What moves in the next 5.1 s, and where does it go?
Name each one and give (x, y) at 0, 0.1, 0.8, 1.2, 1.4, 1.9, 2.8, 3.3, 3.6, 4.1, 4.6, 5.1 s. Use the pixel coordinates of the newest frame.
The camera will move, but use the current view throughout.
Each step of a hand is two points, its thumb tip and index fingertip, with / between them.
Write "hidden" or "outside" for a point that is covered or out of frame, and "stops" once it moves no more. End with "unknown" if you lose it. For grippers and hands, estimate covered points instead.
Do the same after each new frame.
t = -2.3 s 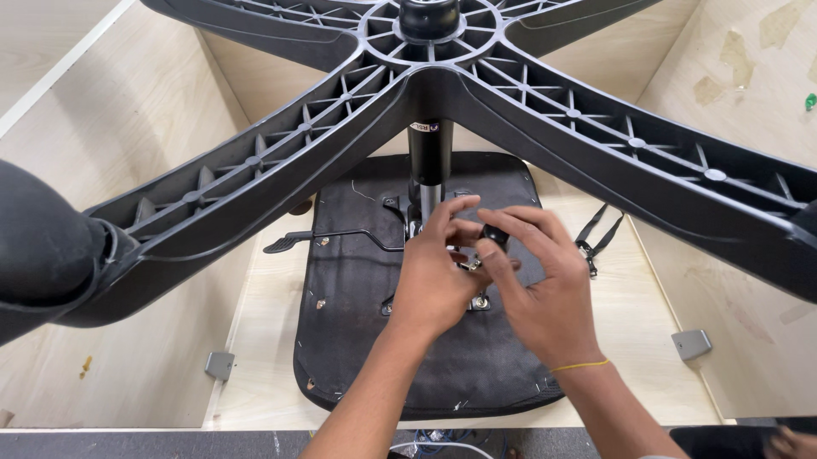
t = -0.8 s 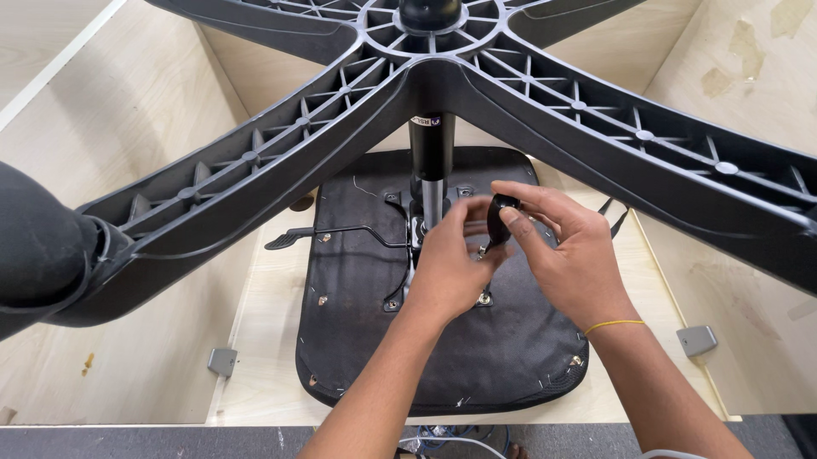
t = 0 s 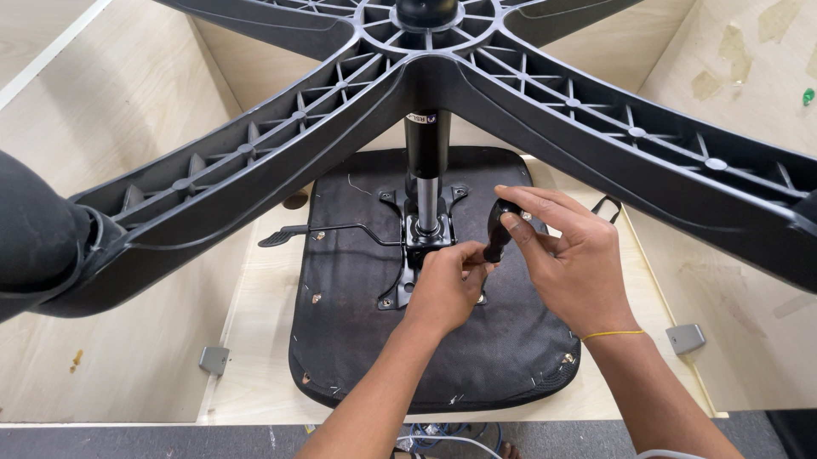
black-handled screwdriver: (499, 232) (499, 232) (495, 229) (508, 224) (512, 216) (508, 215) (507, 234) (515, 238) (512, 240) (503, 240) (501, 236) (496, 247)
left hand: (489, 263)/(495, 257) (488, 266)/(496, 259) (521, 236)/(505, 191) (525, 224)/(520, 183) (525, 221)/(513, 187) (522, 225)/(513, 177) (526, 253)/(511, 191) (525, 259)/(524, 202) (523, 256)/(514, 213) (517, 251)/(503, 220) (518, 245)/(509, 206) (509, 266)/(518, 219)
right hand: (505, 222)/(499, 189) (504, 221)/(499, 190) (503, 218)/(504, 187) (517, 212)/(517, 185) (522, 211)/(521, 185) (516, 206)/(520, 179) (515, 225)/(513, 185) (515, 233)/(533, 191) (516, 238)/(524, 206) (504, 237)/(514, 209) (504, 230)/(514, 205) (493, 244)/(504, 214)

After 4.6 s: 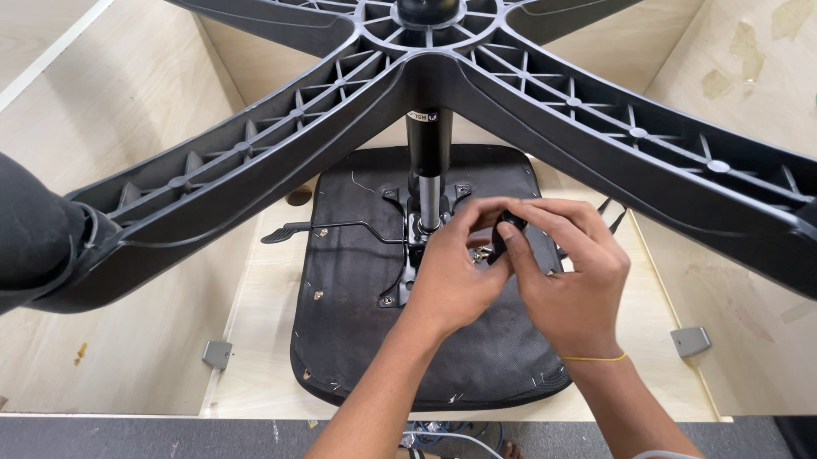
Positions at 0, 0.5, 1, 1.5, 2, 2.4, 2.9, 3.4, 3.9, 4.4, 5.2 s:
left hand: (521, 245)/(512, 206) (511, 266)/(521, 219) (521, 262)/(522, 214) (512, 267)/(519, 205) (520, 257)/(518, 197) (518, 259)/(498, 221) (524, 258)/(497, 220) (519, 256)/(493, 218) (518, 261)/(497, 225) (509, 258)/(501, 207) (505, 263)/(511, 202)
right hand: (506, 230)/(517, 205) (495, 243)/(506, 214) (511, 244)/(518, 215) (510, 243)/(511, 211) (509, 236)/(516, 211) (497, 236)/(506, 212) (503, 235)/(505, 212) (492, 237)/(505, 210) (497, 235)/(495, 213) (500, 229)/(502, 207) (506, 226)/(510, 193)

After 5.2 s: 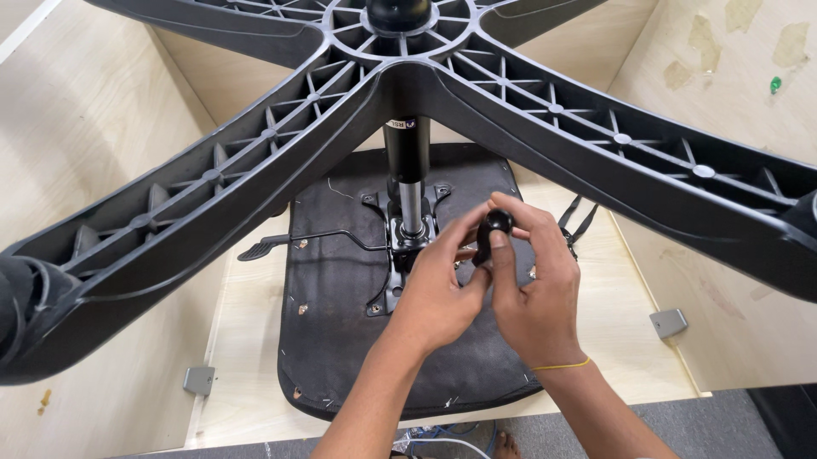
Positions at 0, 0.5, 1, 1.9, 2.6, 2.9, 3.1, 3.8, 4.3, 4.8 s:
left hand: (491, 267)/(493, 205) (494, 262)/(491, 214) (488, 261)/(491, 211) (494, 268)/(475, 218) (493, 259)/(489, 208) (499, 261)/(468, 224) (495, 261)/(488, 204) (494, 259)/(483, 215) (483, 268)/(481, 201) (494, 263)/(485, 203)
right hand: (491, 232)/(493, 197) (488, 236)/(488, 202) (487, 243)/(488, 210) (482, 243)/(493, 213) (489, 239)/(494, 206) (474, 247)/(484, 214) (490, 237)/(489, 206) (500, 240)/(493, 210) (490, 239)/(485, 208) (494, 235)/(493, 205)

